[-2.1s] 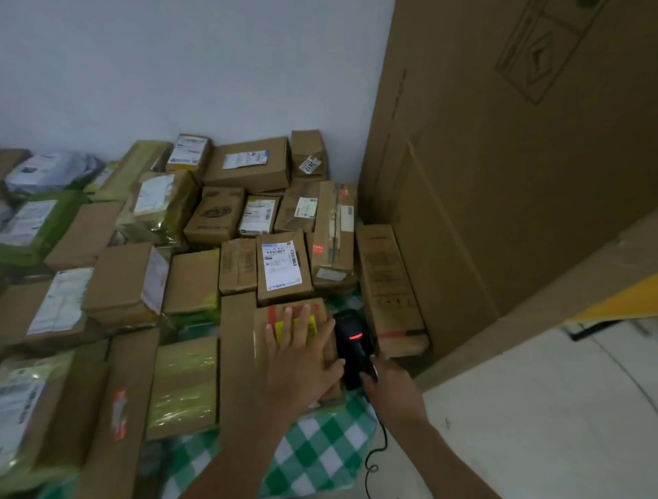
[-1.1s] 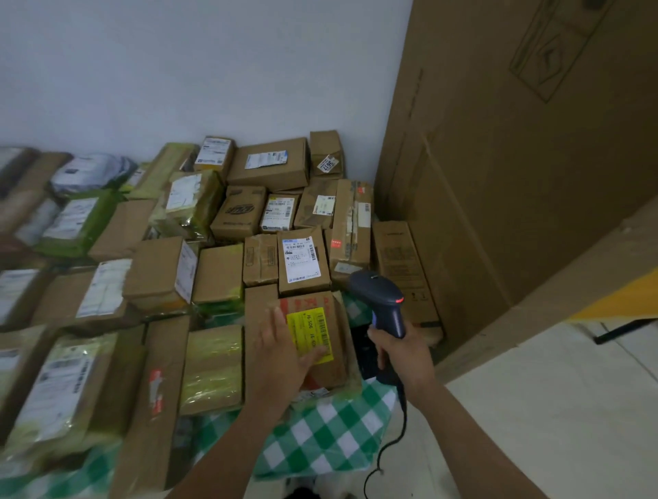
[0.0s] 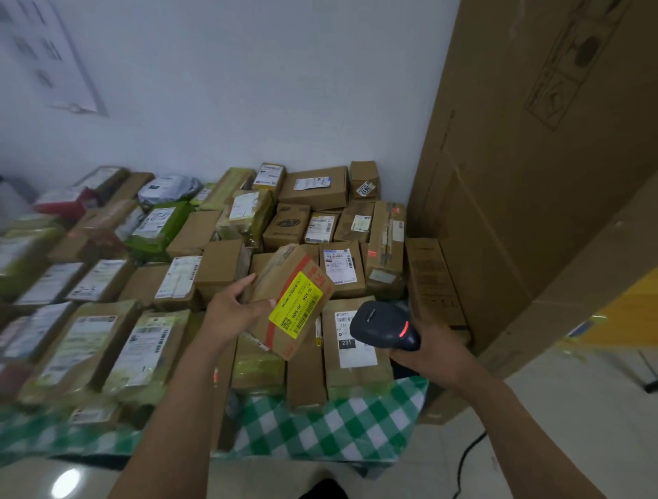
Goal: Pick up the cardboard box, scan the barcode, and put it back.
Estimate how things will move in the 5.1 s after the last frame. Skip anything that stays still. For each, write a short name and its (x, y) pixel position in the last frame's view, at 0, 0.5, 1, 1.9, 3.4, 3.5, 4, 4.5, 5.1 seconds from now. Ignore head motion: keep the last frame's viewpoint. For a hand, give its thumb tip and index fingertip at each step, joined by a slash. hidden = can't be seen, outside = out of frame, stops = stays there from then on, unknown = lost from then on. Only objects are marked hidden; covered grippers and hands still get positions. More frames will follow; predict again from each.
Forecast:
black handheld barcode scanner: (391, 331) (388, 345) (409, 330) (405, 349) (419, 321) (421, 318) (449, 313) (454, 305) (448, 343)
cardboard box with yellow label and red stripe: (290, 301) (294, 313) (284, 326) (278, 333) stops
yellow-taped cardboard box with white 231 label: (356, 347) (356, 347) (356, 347) (352, 335) (327, 287) (320, 282) (321, 282) (344, 292) (360, 341)
left hand: (276, 300)/(254, 272) (282, 305)/(260, 275) (268, 318)/(249, 314) (350, 365)/(339, 339) (329, 322)/(280, 279) (325, 316)/(269, 272) (328, 317)/(271, 272) (346, 324)/(298, 283) (362, 348)/(334, 329)
right hand: (387, 355)/(393, 344) (386, 368)/(393, 357) (396, 347)/(410, 358) (387, 353)/(394, 356) (400, 325)/(412, 346) (400, 324)/(412, 344) (421, 308)/(428, 330) (427, 300)/(431, 317) (425, 340)/(436, 364)

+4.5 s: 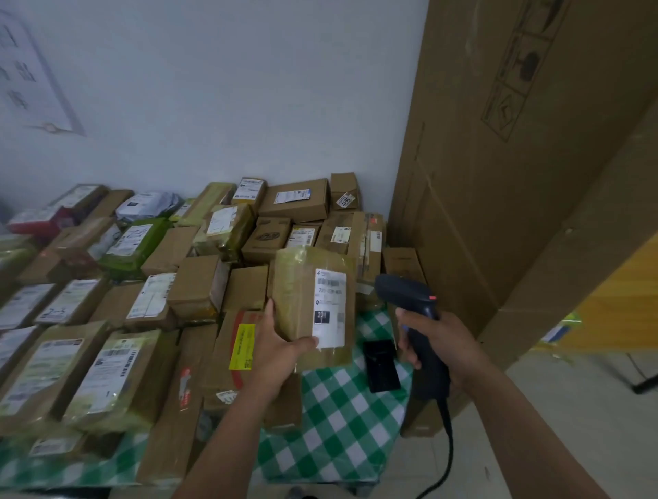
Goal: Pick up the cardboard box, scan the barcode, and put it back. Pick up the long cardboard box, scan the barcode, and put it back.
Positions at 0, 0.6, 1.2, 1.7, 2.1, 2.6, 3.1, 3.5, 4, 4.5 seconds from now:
black handheld barcode scanner: (417, 317) (418, 356) (399, 367) (378, 372) (366, 359) (412, 346) (460, 335) (460, 334) (448, 295) (392, 284)
cardboard box with yellow label and red stripe: (236, 355) (236, 355) (236, 355) (239, 345) (240, 344) (321, 347) (328, 355) stops
yellow-taped cardboard box with white 231 label: (314, 307) (335, 355) (339, 356) (348, 410) stops
long cardboard box with printed Chinese characters: (404, 268) (404, 268) (404, 268) (404, 268) (404, 268) (404, 268) (404, 268) (407, 279) (388, 244) (338, 252)
left hand: (318, 339)/(269, 298) (336, 362)/(310, 344) (337, 372)/(308, 353) (282, 370)/(271, 340) (272, 376)/(222, 344) (357, 375)/(300, 338) (397, 326)/(382, 304) (415, 328)/(404, 327) (360, 289)/(364, 276) (357, 293)/(335, 264)
right hand: (393, 313)/(398, 329) (396, 353)/(408, 377) (379, 369)/(385, 376) (361, 381)/(368, 380) (350, 365)/(355, 361) (393, 353)/(400, 359) (439, 343)/(446, 358) (439, 338)/(443, 352) (427, 296)/(432, 299) (370, 296)/(374, 287)

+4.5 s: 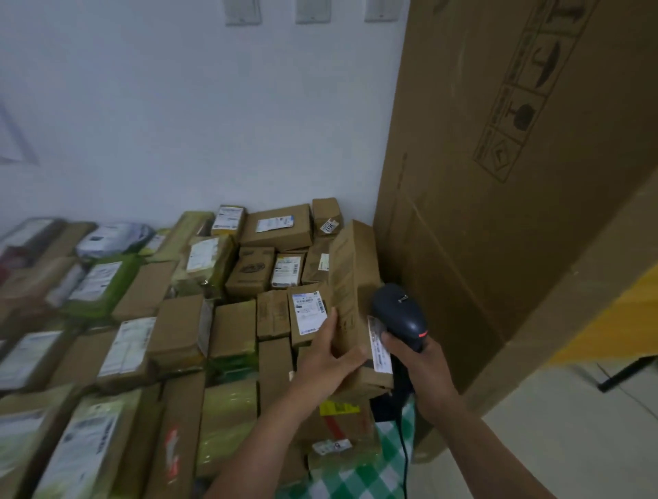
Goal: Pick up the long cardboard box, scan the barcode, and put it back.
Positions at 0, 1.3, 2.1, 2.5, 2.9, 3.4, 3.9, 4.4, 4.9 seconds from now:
black handheld barcode scanner: (401, 325) (371, 351) (408, 339) (421, 357) (466, 359) (472, 412) (475, 420) (489, 426) (471, 388)
long cardboard box with printed Chinese characters: (358, 307) (242, 260) (310, 320) (322, 358) (334, 337) stops
long plain cardboard box with side barcode label: hidden (412, 316) (412, 316) (412, 316) (412, 316) (422, 310) (428, 312) (435, 312) (447, 302)
left hand: (374, 343)/(338, 305) (259, 311)/(247, 301) (303, 344)/(305, 344) (305, 374)/(308, 376) (375, 338)/(360, 311) (427, 372)/(399, 341) (439, 375)/(392, 342) (435, 367)/(384, 343) (409, 335)/(392, 323)
right hand: (380, 339)/(382, 328) (358, 370)/(367, 376) (388, 346)/(399, 366) (403, 364)/(416, 385) (446, 366)/(456, 390) (457, 426)/(466, 431) (459, 433)/(470, 435) (475, 440)/(483, 439) (453, 399)/(465, 424)

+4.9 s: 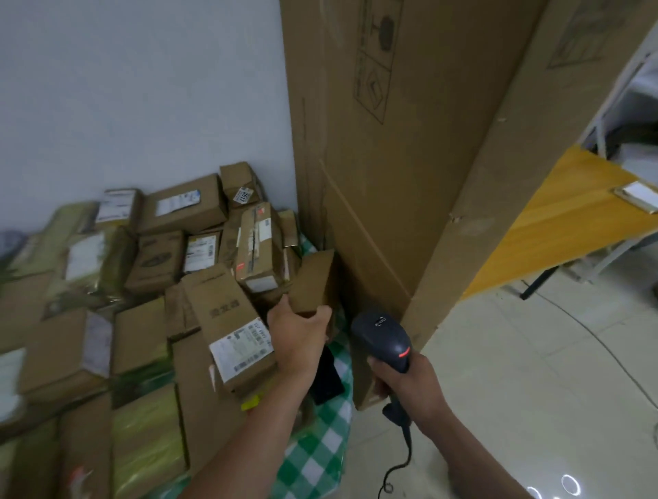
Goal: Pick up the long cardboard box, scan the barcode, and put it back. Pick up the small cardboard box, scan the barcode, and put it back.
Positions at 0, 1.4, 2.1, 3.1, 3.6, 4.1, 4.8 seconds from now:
black handheld barcode scanner: (387, 348) (313, 291) (323, 302) (425, 344) (436, 362) (419, 357) (405, 362)
long plain cardboard box with side barcode label: (314, 285) (207, 266) (210, 275) (320, 283) (330, 290) (335, 296) (335, 300)
left hand: (323, 306)/(305, 296) (217, 297)/(193, 275) (217, 298)/(192, 279) (338, 312)/(294, 288) (363, 333)/(322, 301) (353, 347)/(339, 303) (360, 349)/(339, 297)
right hand: (370, 363)/(382, 385) (301, 312)/(314, 317) (316, 327)/(324, 322) (411, 366)/(423, 384) (422, 382)/(433, 387) (409, 378)/(420, 386) (396, 383)/(402, 378)

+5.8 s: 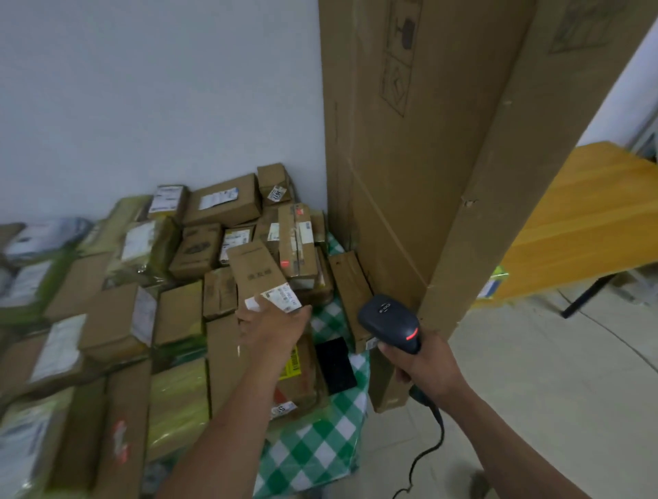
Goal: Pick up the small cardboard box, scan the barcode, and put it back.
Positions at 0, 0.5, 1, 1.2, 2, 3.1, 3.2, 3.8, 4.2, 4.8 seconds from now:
black handheld barcode scanner: (395, 329) (407, 328) (435, 332) (434, 332) (354, 281) (319, 240) (316, 241) (327, 253) (322, 250) (314, 250)
long cardboard box with printed Chinese characters: (263, 286) (276, 246) (352, 272) (346, 277) (357, 294) stops
narrow taped cardboard box with red stickers: (297, 243) (297, 243) (297, 243) (297, 243) (287, 225) (251, 256) (253, 260) (250, 264) (243, 264) (236, 262)
left hand: (308, 305)/(252, 295) (317, 312)/(268, 283) (391, 317)/(350, 292) (382, 322)/(339, 295) (323, 271)/(290, 250) (208, 260)/(214, 270) (207, 260)/(219, 269) (241, 294)/(211, 276) (234, 296)/(201, 273) (222, 294)/(195, 278)
right hand: (382, 345)/(406, 373) (391, 343)/(406, 372) (422, 350)/(433, 361) (423, 353)/(437, 362) (343, 297)/(352, 303) (307, 253)/(313, 258) (302, 254)/(307, 259) (315, 267)/(322, 272) (310, 264)/(319, 269) (303, 261)/(311, 265)

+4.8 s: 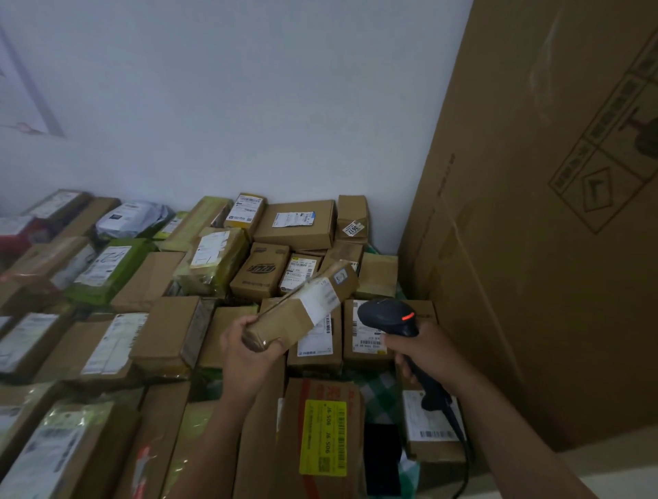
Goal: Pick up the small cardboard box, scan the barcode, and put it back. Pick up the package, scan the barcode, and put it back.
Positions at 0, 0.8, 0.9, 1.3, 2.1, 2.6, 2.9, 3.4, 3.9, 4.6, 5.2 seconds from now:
black handheld barcode scanner: (397, 329) (423, 320) (423, 325) (418, 343) (421, 346) (422, 346) (421, 346) (421, 346) (422, 345) (424, 331) (416, 329)
narrow taped cardboard box with red stickers: (301, 308) (287, 310) stops
small flat cardboard package with white label: (368, 335) (368, 335) (368, 335) (367, 335) (368, 345) (367, 370) (368, 377) (369, 387) (366, 364) (347, 274) (338, 276)
left hand: (280, 343)/(257, 317) (355, 329)/(345, 300) (370, 341)/(362, 313) (368, 338)/(357, 294) (369, 330)/(365, 316) (377, 356)/(373, 328) (373, 360)/(374, 341) (377, 376)/(375, 363) (368, 347)/(371, 335) (337, 275)/(323, 261) (328, 279)/(308, 264)
right hand: (381, 340)/(389, 347) (403, 321)/(409, 332) (405, 330)/(410, 341) (399, 348)/(402, 359) (404, 348)/(404, 353) (406, 347)/(406, 353) (405, 348)/(406, 353) (406, 346)/(408, 352) (408, 349)/(409, 355) (406, 338)/(414, 354) (397, 336)/(405, 352)

